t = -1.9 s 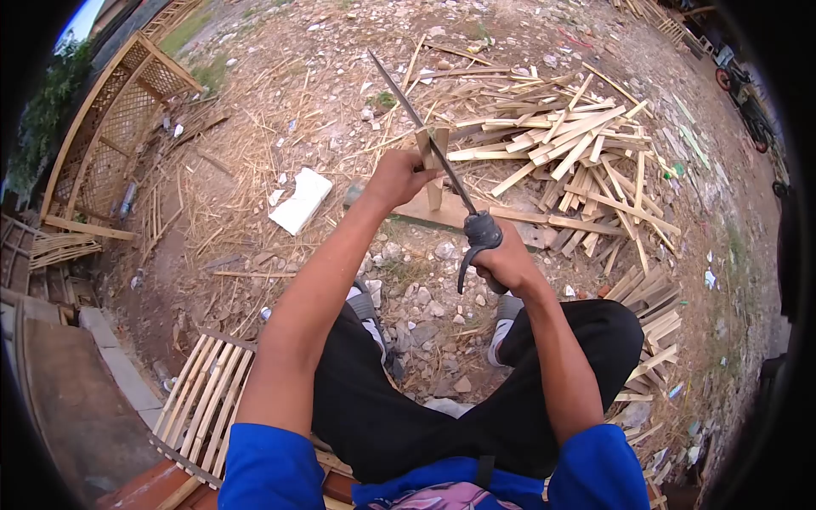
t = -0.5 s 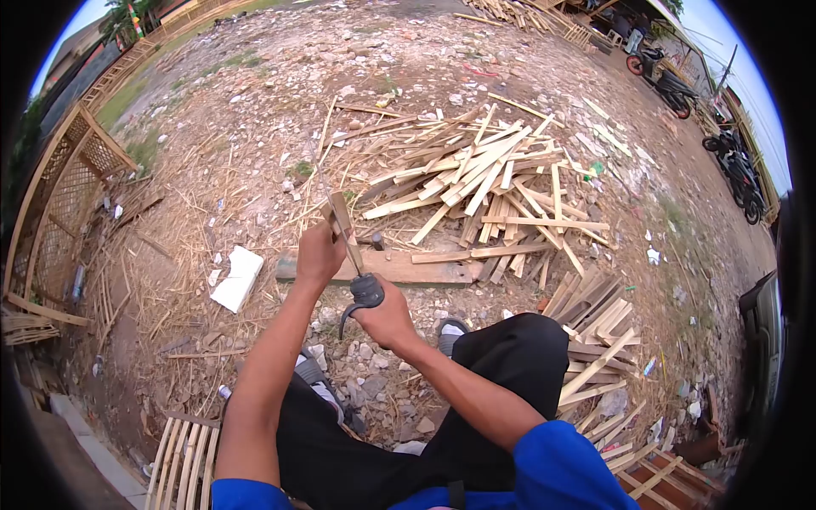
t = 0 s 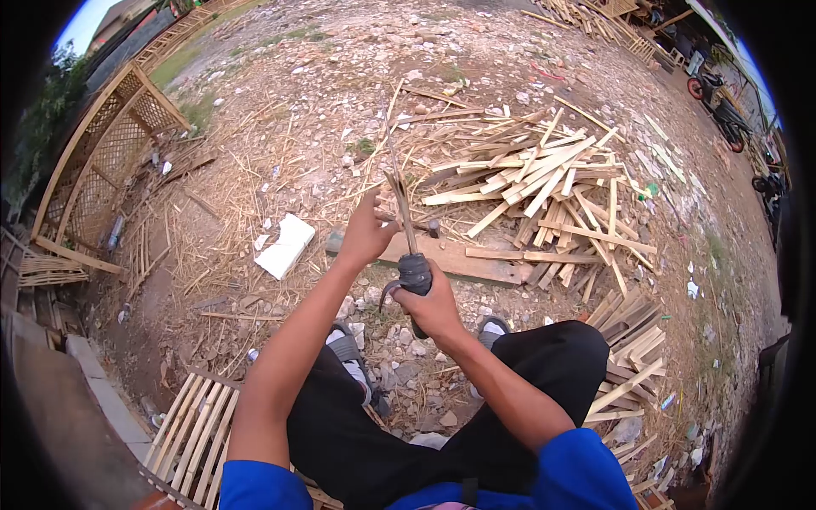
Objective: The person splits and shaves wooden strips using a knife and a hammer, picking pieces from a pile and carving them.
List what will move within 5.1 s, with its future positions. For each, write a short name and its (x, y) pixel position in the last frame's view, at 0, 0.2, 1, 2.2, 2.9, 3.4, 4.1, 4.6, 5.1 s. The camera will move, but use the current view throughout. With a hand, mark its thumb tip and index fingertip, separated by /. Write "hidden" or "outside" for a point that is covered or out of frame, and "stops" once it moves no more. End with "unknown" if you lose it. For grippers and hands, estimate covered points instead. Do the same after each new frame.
machete with black handle: (408, 229) (395, 204) (378, 216) (391, 215) (382, 224) (407, 242) (396, 223) (391, 222) (389, 212)
short wooden strip: (400, 208) (399, 204) (376, 232) (390, 227) (380, 235) (393, 261) (373, 262) (384, 225) (385, 218)
left hand: (399, 218)/(386, 200) (380, 241)/(384, 243) (365, 207)/(357, 202) (387, 197)/(371, 202) (379, 200)/(368, 198) (409, 222)/(392, 221) (391, 207)/(374, 200) (236, 183)/(266, 183) (362, 213)/(335, 182)
right hand: (394, 291)/(403, 270) (379, 286)/(392, 263) (400, 303)/(412, 282) (400, 298)/(406, 284) (395, 298)/(403, 282) (414, 313)/(423, 301) (418, 294)/(429, 272) (422, 281)/(427, 266) (406, 286)/(418, 266)

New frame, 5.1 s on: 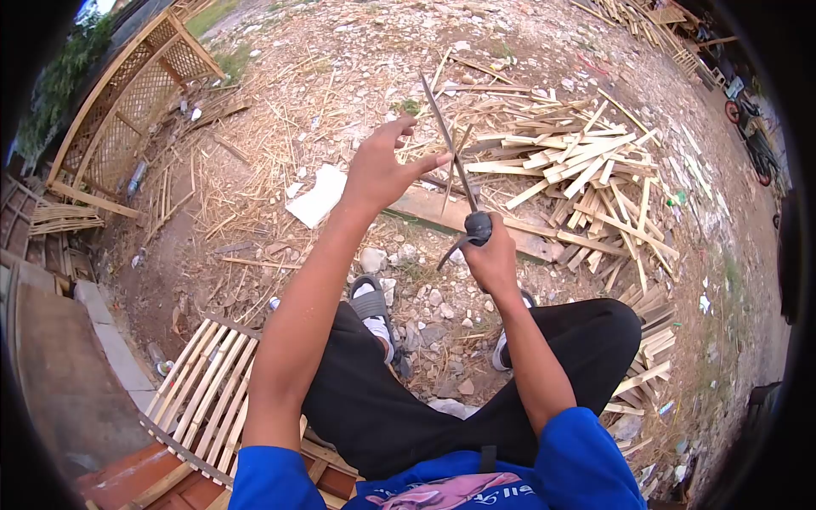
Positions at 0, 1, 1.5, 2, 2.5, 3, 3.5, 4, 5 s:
machete with black handle: (456, 163) (474, 177) (479, 181) (485, 177) (484, 180) (467, 188) (457, 186) (422, 202) (427, 221)
short wooden strip: (453, 168) (453, 183) (460, 176) (459, 182) (459, 181) (465, 183) (449, 191) (435, 184) (437, 198)
left hand: (441, 156)/(412, 124) (453, 159)/(455, 147) (441, 161)/(448, 151) (446, 160)/(456, 150) (455, 160)/(466, 148) (476, 160)/(487, 146) (449, 161)/(470, 145) (419, 173)/(441, 158) (412, 191)/(442, 161)
right hand: (466, 238)/(479, 220) (480, 243)/(480, 231) (473, 248)/(476, 234) (489, 249)/(486, 235) (503, 245)/(496, 232) (518, 245)/(509, 229) (478, 258)/(476, 239) (473, 245)/(476, 231) (470, 255)/(475, 244)

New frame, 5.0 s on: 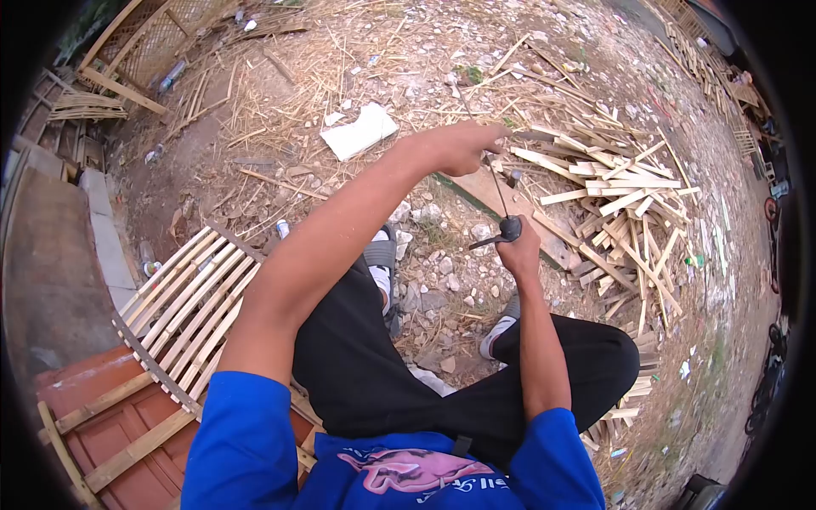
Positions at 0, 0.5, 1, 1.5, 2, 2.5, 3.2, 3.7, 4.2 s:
machete with black handle: (496, 181) (498, 170) (488, 139) (517, 140) (506, 176) (697, 123) (552, 233) (446, 257) (446, 257)
short wooden strip: (495, 166) (464, 149) (446, 164) (437, 152) (449, 171) (497, 153) hidden hidden hidden
left hand: (475, 149)/(513, 130) (517, 104)/(502, 118) (593, 144)/(561, 138) (623, 195)/(580, 174) (552, 77)/(523, 74) (504, 61)/(497, 46) (516, 61)/(507, 48) (275, 287)/(271, 271) (287, 353)/(288, 342)
right hand: (503, 234)/(510, 225) (485, 235)/(495, 226) (483, 242)/(491, 227) (481, 249)/(489, 227) (484, 228)/(499, 222) (661, 139)/(663, 145) (546, 257)/(561, 235) (529, 258)/(533, 236) (541, 252)/(544, 226)

